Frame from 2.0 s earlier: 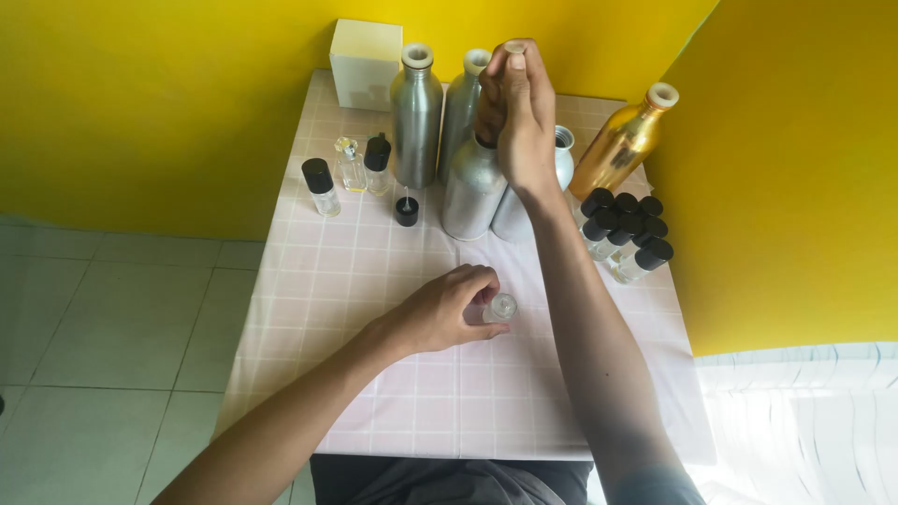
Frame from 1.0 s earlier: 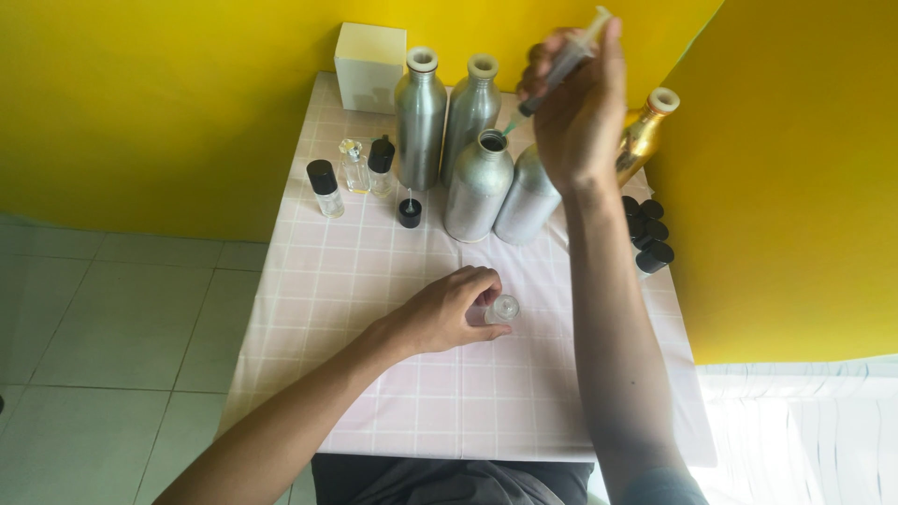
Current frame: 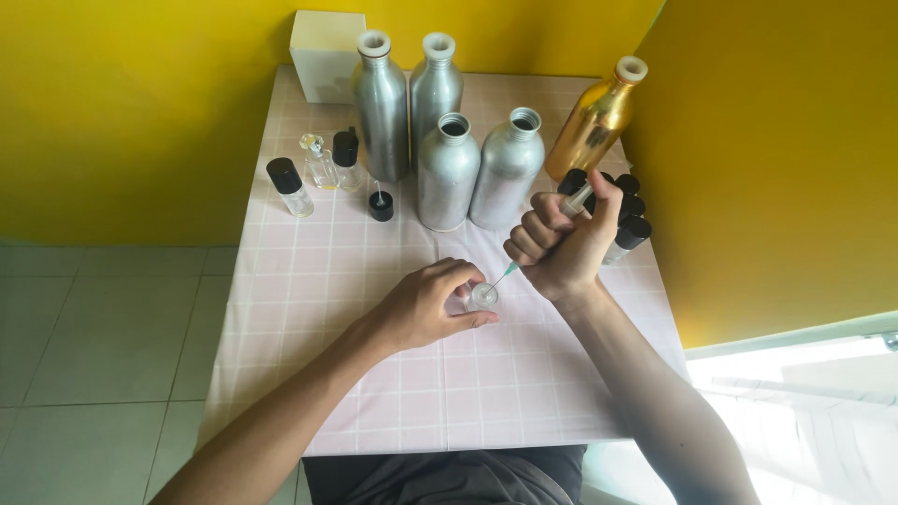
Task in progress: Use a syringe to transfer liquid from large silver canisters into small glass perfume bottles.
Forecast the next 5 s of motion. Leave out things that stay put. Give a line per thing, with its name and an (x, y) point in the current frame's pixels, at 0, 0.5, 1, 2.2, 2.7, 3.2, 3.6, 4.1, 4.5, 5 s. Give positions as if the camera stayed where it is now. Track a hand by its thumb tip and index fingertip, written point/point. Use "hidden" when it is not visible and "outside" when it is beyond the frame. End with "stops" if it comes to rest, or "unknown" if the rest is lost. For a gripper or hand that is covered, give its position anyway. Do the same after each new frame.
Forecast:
plastic syringe with green needle: (550, 229) (548, 235) (550, 237) (549, 243) (540, 253) (512, 241) (479, 265) (493, 259) (504, 254) hidden
small clear glass perfume bottle: (480, 297) (479, 298) (479, 297) (479, 296) (477, 298) (462, 301) (463, 302) (461, 301) (457, 303) (465, 297)
black spray cap with dip tube: (380, 206) (380, 206) (380, 206) (380, 206) (380, 206) (380, 206) (380, 206) (380, 206) (401, 218) (435, 239)
left hand: (490, 321)/(482, 287) (490, 318)/(481, 288) (489, 317)/(479, 288) (488, 316)/(479, 286) (487, 315)/(478, 288) (471, 326)/(460, 289) (471, 323)/(462, 290) (470, 320)/(468, 291) (473, 319)/(446, 303) (470, 317)/(465, 284)
right hand: (606, 173)/(579, 229) (599, 185)/(577, 240) (601, 187)/(582, 238) (596, 203)/(574, 248) (579, 219)/(560, 266) (507, 245)/(490, 240) (473, 283)/(459, 261) (410, 239)/(384, 233) (370, 206)/(374, 212) (425, 262)/(436, 215)

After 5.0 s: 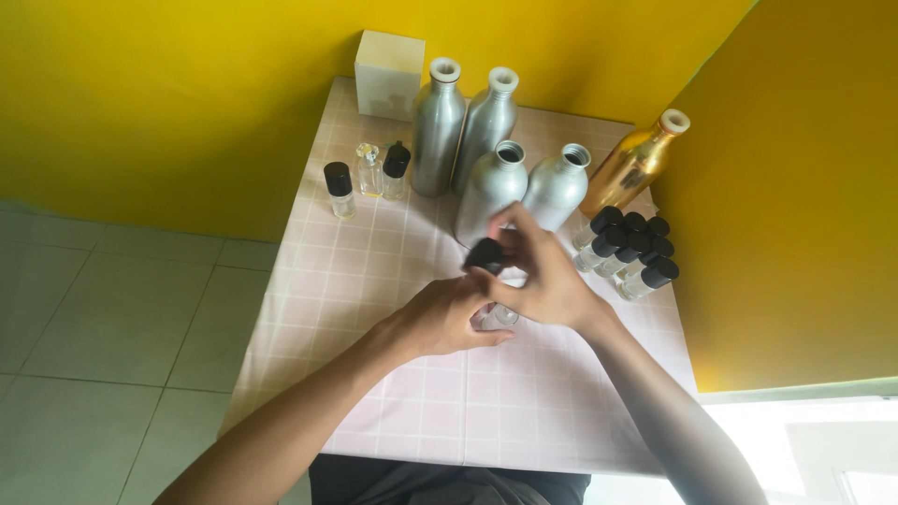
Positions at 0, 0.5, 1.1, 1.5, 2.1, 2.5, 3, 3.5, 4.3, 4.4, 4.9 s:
black spray cap with dip tube: (484, 257) (541, 283) (518, 307) stops
right hand: (473, 277)/(488, 235) (529, 299)/(539, 265) (527, 331)/(513, 298) (519, 332)/(516, 304) (499, 334)/(514, 304) (482, 335)/(523, 294) (504, 335)/(515, 301) (484, 332)/(530, 308) (508, 328)/(535, 309) (506, 328)/(526, 314) (502, 330)/(535, 315)

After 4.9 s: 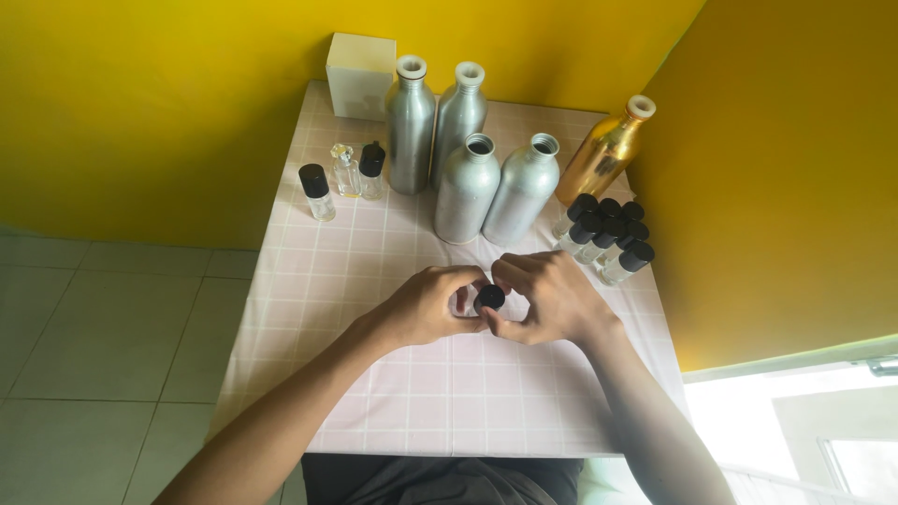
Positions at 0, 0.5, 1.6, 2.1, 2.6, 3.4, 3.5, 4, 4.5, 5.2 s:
small clear glass perfume bottle: (476, 302) (475, 302) (492, 300) (593, 300) (593, 300) (591, 273) stops
black spray cap with dip tube: (491, 297) (491, 296) (513, 289) (613, 282) (609, 285) (608, 258) stops
small clear glass perfume bottle: (321, 206) (321, 206) (321, 206) (321, 206) (321, 206) (321, 206) (321, 206) (321, 206) (359, 227) (426, 263)
black spray cap with dip tube: (313, 180) (313, 180) (313, 180) (313, 180) (313, 180) (313, 180) (313, 180) (313, 180) (308, 192) (475, 247)
left hand: (492, 321)/(491, 298) (484, 321)/(483, 295) (484, 326)/(481, 299) (483, 325)/(485, 304) (483, 326)/(485, 306) (480, 327)/(483, 306) (480, 327)/(482, 306) (479, 326)/(460, 322) (476, 323)/(464, 314) (468, 281)/(469, 286)
right hand: (481, 316)/(513, 299) (472, 310)/(502, 297) (500, 318)/(527, 300) (589, 295)/(615, 314) (577, 301)/(606, 305) (582, 281)/(603, 291) (583, 287)/(604, 293) (372, 257)/(386, 233) (316, 222)/(307, 179) (429, 261)/(432, 241)

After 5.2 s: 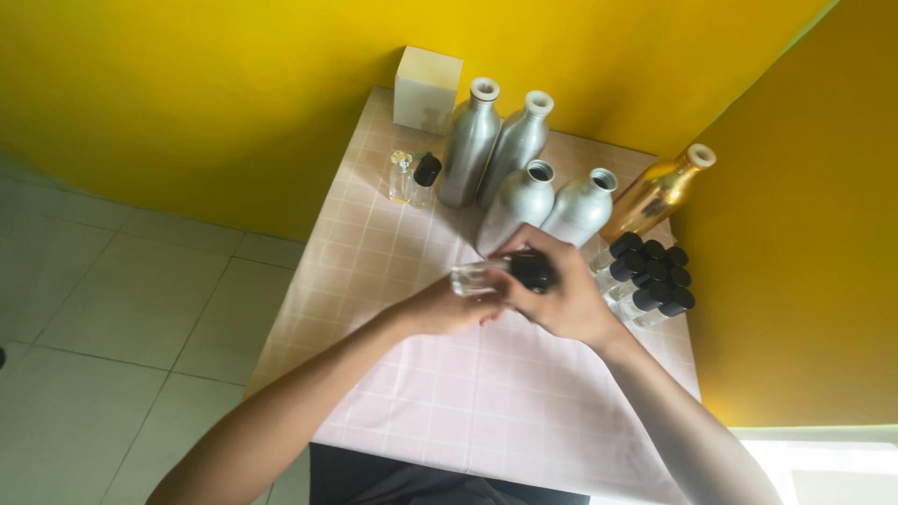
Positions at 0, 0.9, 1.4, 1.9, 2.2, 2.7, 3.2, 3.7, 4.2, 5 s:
plastic syringe with green needle: (545, 304) (545, 304) (545, 304) (545, 304) (534, 300) (568, 304) (630, 249) (723, 107) (609, 146) (636, 147)
small clear glass perfume bottle: (476, 279) (499, 271) (486, 283) (460, 254) (447, 244) (460, 256) (480, 283) (483, 286) (479, 276) (521, 274)
black spray cap with dip tube: (529, 271) (566, 291) (526, 310) (478, 260) (464, 250) (463, 247) stops
left hand: (507, 301)/(507, 307) (492, 243)/(514, 272) (530, 301)/(524, 296) (477, 260)/(477, 249) (466, 243)/(460, 238) (483, 250)/(473, 250) (500, 280)/(493, 281) (499, 291)/(494, 284) (510, 286)/(510, 294) (548, 291)/(546, 295)
right hand: (481, 278)/(485, 259) (546, 282)/(549, 270) (539, 313)/(517, 295) (507, 318)/(518, 296) (519, 312)/(510, 289) (545, 293)/(537, 285) (603, 230)/(593, 224) (759, 83)/(739, 73) (608, 136)/(589, 130) (647, 144)/(622, 135)

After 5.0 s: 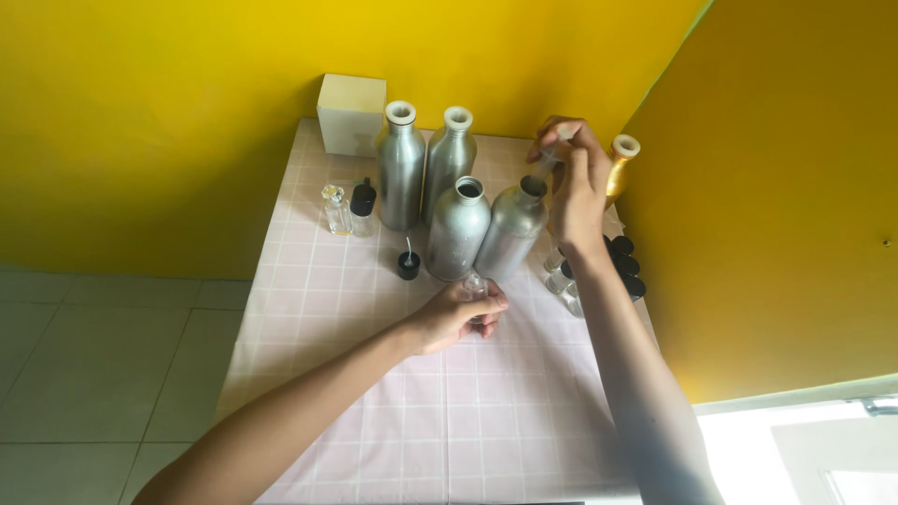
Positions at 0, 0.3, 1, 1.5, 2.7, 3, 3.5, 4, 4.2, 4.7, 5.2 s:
plastic syringe with green needle: (553, 154) (559, 159) (552, 152) (552, 155) (561, 153) (547, 151) (551, 154) (671, 141) (655, 191) (578, 240) (572, 243)
small clear glass perfume bottle: (474, 289) (473, 292) (476, 295) (475, 294) (474, 296) (474, 297) (474, 297) (483, 308) (481, 299) (485, 310) (484, 306)
left hand: (503, 301)/(503, 305) (501, 300)/(501, 303) (502, 305)/(501, 307) (501, 309)/(498, 311) (500, 314)/(496, 316) (501, 314)/(498, 315) (500, 313)/(495, 314) (499, 319)/(494, 309) (483, 287)/(488, 306) (489, 288)/(489, 311) (481, 282)/(493, 310)
right hand: (569, 146)/(544, 140) (571, 144)/(557, 145) (571, 132)/(540, 134) (573, 137)/(554, 149) (585, 136)/(566, 131) (561, 134)/(535, 145) (589, 123)/(545, 111) (763, 128)/(688, 130) (763, 167)/(689, 203) (643, 195)/(605, 243) (620, 204)/(600, 243)

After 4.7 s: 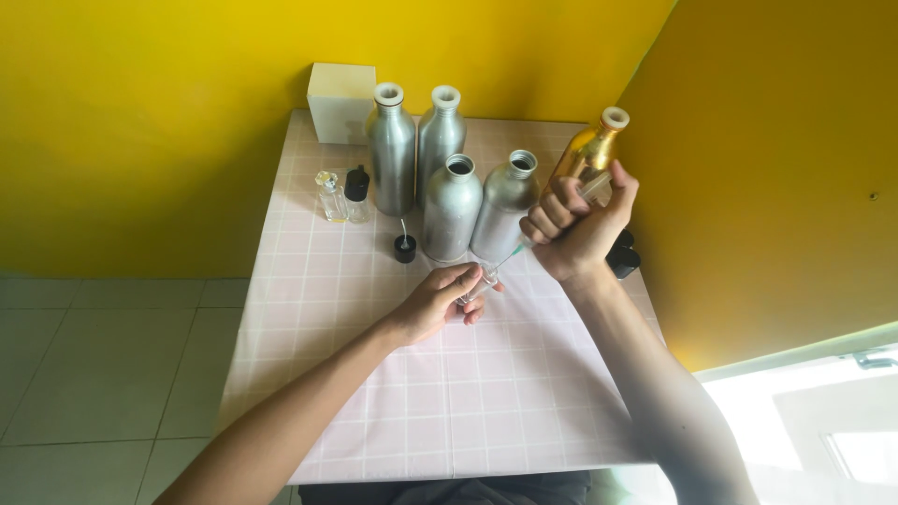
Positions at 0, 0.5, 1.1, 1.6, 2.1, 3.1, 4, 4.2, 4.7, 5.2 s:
plastic syringe with green needle: (564, 212) (560, 216) (553, 217) (552, 218) (557, 113) (541, 101) (531, 107) (533, 112) (536, 119) (541, 120)
left hand: (479, 265)/(480, 289) (471, 261)/(485, 288) (467, 250)/(484, 288) (468, 259)/(488, 290) (474, 270)/(478, 282) stops
right hand: (627, 162)/(592, 214) (605, 173)/(587, 214) (587, 184)/(575, 220) (583, 186)/(572, 218) (586, 79)/(560, 81) (558, 71)/(535, 75) (550, 87)/(518, 107) (544, 92)/(520, 112) (559, 86)/(537, 106) (557, 94)/(546, 107)

